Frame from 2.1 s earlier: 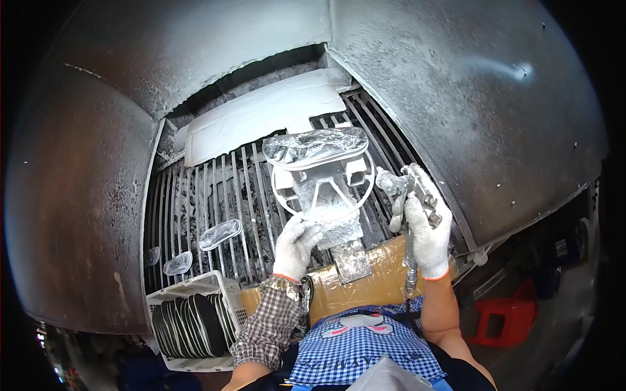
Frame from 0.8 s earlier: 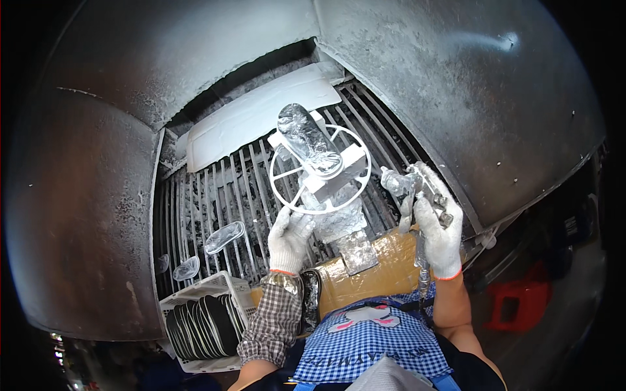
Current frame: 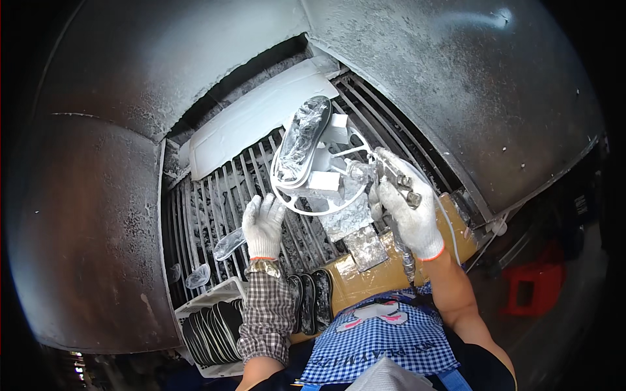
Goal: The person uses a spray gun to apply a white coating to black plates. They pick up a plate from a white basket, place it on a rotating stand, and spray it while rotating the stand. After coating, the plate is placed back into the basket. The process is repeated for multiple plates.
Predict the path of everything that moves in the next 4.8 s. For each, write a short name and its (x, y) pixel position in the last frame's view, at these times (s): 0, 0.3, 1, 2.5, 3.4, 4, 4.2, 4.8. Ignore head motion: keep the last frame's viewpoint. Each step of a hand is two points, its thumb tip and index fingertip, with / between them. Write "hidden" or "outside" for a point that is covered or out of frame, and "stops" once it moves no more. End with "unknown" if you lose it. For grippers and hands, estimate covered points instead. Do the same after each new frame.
metal spray gun: (385, 176) (380, 176) (396, 158) (393, 169) (425, 168) (421, 179) (413, 189) (397, 188)
left hand: (250, 203)/(258, 197) (247, 199)/(256, 192) (293, 213)/(303, 205) (282, 219)/(296, 204) (264, 213)/(273, 207) (294, 217)/(306, 208) (284, 218)/(297, 208) (261, 210)/(270, 204)
right hand: (380, 185)/(377, 155) (375, 191)/(373, 159) (388, 169)/(394, 138) (387, 182)/(390, 149) (419, 180)/(423, 149) (421, 194)/(419, 161) (416, 201)/(413, 166) (399, 201)/(393, 168)

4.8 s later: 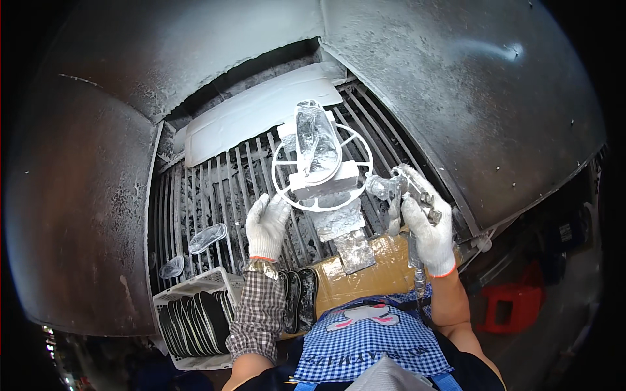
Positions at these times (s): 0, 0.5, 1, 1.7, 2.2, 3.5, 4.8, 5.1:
metal spray gun: (403, 189) (398, 182) (378, 197) (417, 236) (413, 238) (420, 237) (415, 239) (412, 240)
film-covered oval plate: (316, 142) (310, 140) (308, 139) (310, 137) (309, 137) (269, 237) (248, 227) (248, 227)
film-covered oval plate: hidden hidden hidden hidden hidden hidden (261, 291) (295, 248)
left hand: (258, 201)/(268, 196) (261, 197)/(270, 198) (293, 211)/(312, 204) (289, 210)/(289, 202) (316, 153)/(321, 150) (267, 242)/(271, 236) (263, 280)/(260, 271) (272, 252)/(267, 231)
right hand: (405, 199)/(400, 171) (399, 194)/(399, 165) (381, 215)/(382, 178) (407, 236)/(415, 226) (405, 241)/(414, 229) (412, 239)/(415, 226) (407, 243)/(414, 230) (404, 245)/(412, 230)

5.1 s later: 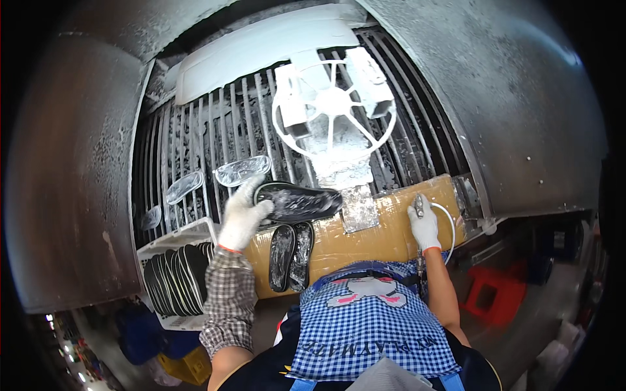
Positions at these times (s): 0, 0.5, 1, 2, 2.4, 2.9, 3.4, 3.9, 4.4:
metal spray gun: (420, 206) (404, 213) (371, 219) (374, 211) (420, 209) (422, 214) (423, 212) (422, 213) (424, 180)
film-covered oval plate: (297, 203) (344, 200) (345, 204) (341, 203) (354, 193) (329, 66) (331, 71) stops
left hand: (268, 204)/(264, 178) (321, 214)/(326, 199) (320, 218)/(329, 205) (320, 219)/(320, 205) (307, 195)/(301, 167) (274, 62)/(268, 47) (276, 64)/(261, 57) (275, 69)/(269, 63) (282, 148)/(275, 138)
right hand: (410, 209)/(421, 195) (396, 219)/(406, 191) (365, 227)/(370, 193) (369, 223)/(377, 193) (411, 216)/(419, 193) (414, 218)/(422, 196) (414, 219)/(422, 198) (414, 219)/(423, 196) (418, 195)/(421, 158)

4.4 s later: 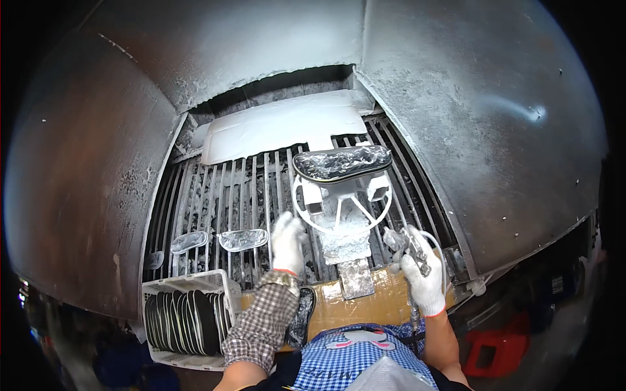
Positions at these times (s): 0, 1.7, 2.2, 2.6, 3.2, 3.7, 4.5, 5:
metal spray gun: (409, 246) (412, 207) (434, 206) (440, 219) (436, 229) (424, 226) (423, 200) (387, 228)
left hand: (297, 221)/(291, 213) (330, 237)/(339, 226) (319, 234)/(329, 228) (298, 228)/(305, 219) (323, 233)/(331, 226) (294, 227)/(306, 219) (278, 214)/(287, 210) (299, 232)/(311, 226)
right hand: (404, 258)/(408, 230) (409, 217)/(415, 192) (432, 214)/(438, 192) (438, 230)/(443, 204) (438, 241)/(439, 215) (421, 238)/(422, 210) (419, 206)/(424, 183) (381, 240)/(381, 209)

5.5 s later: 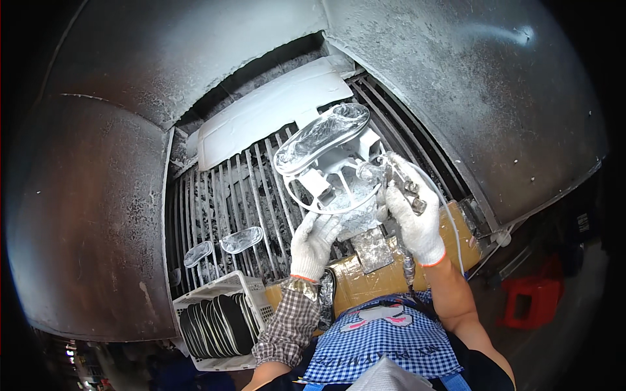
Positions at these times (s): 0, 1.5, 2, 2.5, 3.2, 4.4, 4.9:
metal spray gun: (393, 178) (420, 188) (432, 189) (431, 192) (402, 190) (430, 170) (393, 192)
left hand: (309, 219)/(321, 204) (292, 213)/(301, 205) (312, 216)/(323, 206) (287, 214)/(297, 207) (296, 222)/(303, 216) (311, 222)/(322, 212) (313, 221)/(322, 213)
right hand: (387, 192)/(389, 160) (420, 201)/(422, 167) (432, 204)/(434, 168) (430, 212)/(430, 174) (402, 206)/(399, 171) (422, 186)/(430, 151) (391, 211)/(389, 173)

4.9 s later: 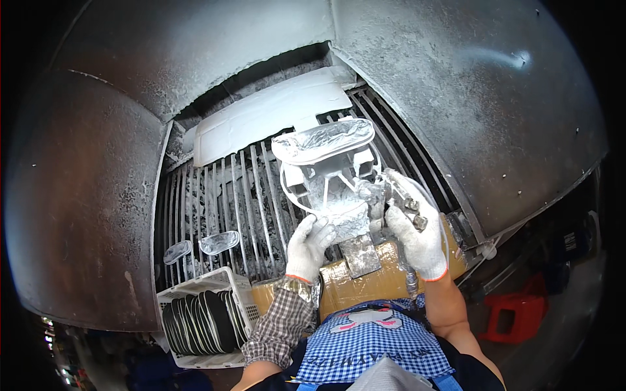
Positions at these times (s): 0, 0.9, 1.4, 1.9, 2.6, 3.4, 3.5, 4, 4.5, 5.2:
metal spray gun: (389, 195) (424, 244) (427, 242) (429, 243) (431, 244) (421, 245) (421, 245) (409, 251) (388, 252) (389, 252)
film-covered oval plate: (323, 141) (324, 140) (234, 190) (280, 235) (258, 215) stops
film-covered oval plate: hidden hidden hidden hidden (295, 302) (288, 276) (302, 262) (347, 245) (361, 240) (361, 234)
left hand: (308, 222)/(316, 215) (347, 154)/(340, 149) (240, 200)/(244, 191) (278, 239)/(281, 234) (289, 247)/(282, 239) (275, 267)/(274, 251) (282, 261)/(283, 245) (326, 259)/(324, 247) (335, 257)/(336, 243) (332, 255)/(337, 240)
right hand: (387, 212)/(387, 178) (415, 244)/(422, 234) (419, 243)/(424, 235) (420, 242)/(426, 233) (421, 246)/(427, 235) (413, 248)/(422, 234) (412, 248)/(421, 234) (402, 258)/(410, 233) (381, 263)/(386, 232) (383, 261)/(388, 228)

